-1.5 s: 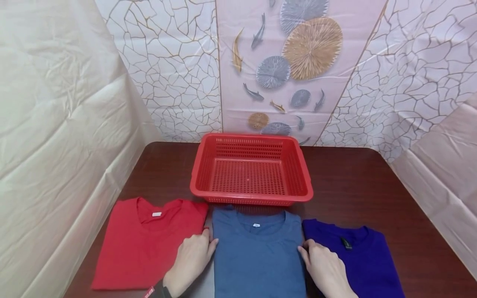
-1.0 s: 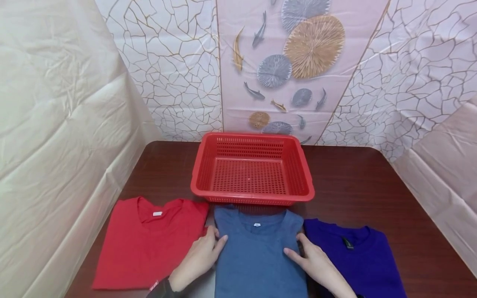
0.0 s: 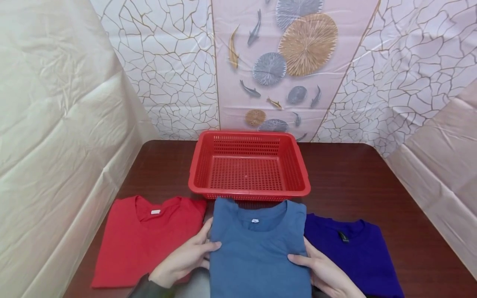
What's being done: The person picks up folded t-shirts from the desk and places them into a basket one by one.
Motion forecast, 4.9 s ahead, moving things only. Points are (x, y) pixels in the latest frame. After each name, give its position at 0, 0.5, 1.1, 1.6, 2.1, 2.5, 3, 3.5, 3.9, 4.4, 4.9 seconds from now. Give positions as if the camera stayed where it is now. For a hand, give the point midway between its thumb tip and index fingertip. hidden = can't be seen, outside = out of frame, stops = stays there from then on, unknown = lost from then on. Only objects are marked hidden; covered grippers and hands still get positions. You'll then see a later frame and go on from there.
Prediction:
slate blue folded t-shirt: (259, 252) (262, 234) (259, 182) (252, 165) (252, 170) (249, 174) stops
left hand: (223, 227) (223, 199) (228, 156) (228, 146) (230, 155) (227, 156) (237, 185) (236, 174) (224, 181) (165, 214) (125, 219)
right hand: (295, 236) (301, 211) (293, 167) (281, 150) (279, 160) (277, 165) (264, 187) (263, 178) (238, 196) (213, 229) (202, 235)

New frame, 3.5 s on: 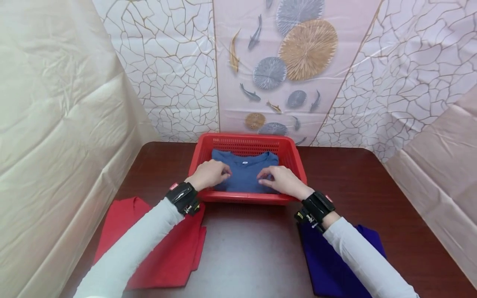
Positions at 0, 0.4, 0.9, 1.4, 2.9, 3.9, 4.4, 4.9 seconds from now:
red folded t-shirt: (157, 250) (157, 250) (157, 250) (157, 250) (131, 238) (200, 192) (232, 177) (248, 167)
left hand: (235, 176) (223, 183) (163, 216) (123, 220) (113, 214) (169, 170) (202, 157) (220, 148)
right hand: (262, 181) (236, 198) (211, 231) (200, 237) (183, 218) (243, 181) (271, 169) (285, 158)

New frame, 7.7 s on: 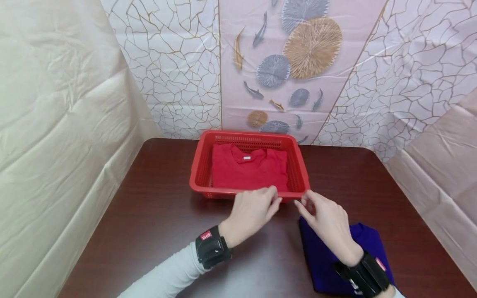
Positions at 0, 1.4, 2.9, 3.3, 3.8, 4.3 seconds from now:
dark indigo folded t-shirt: (335, 261) (346, 256) (348, 227) (334, 206) (307, 183) (277, 167)
left hand: (279, 198) (314, 232) (323, 197) (307, 179) (279, 160) (253, 150)
right hand: (305, 204) (374, 250) (374, 225) (358, 202) (331, 179) (301, 161)

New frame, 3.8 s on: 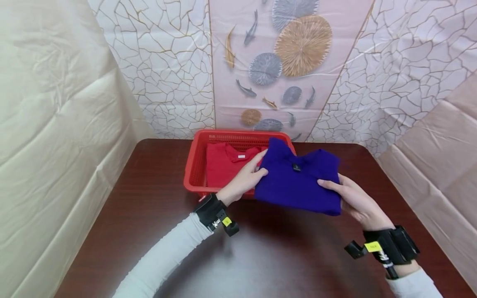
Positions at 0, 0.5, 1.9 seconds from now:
dark indigo folded t-shirt: (300, 180) (270, 165) (244, 168)
left hand: (272, 158) (246, 148) (223, 158)
right hand: (324, 176) (294, 159) (269, 166)

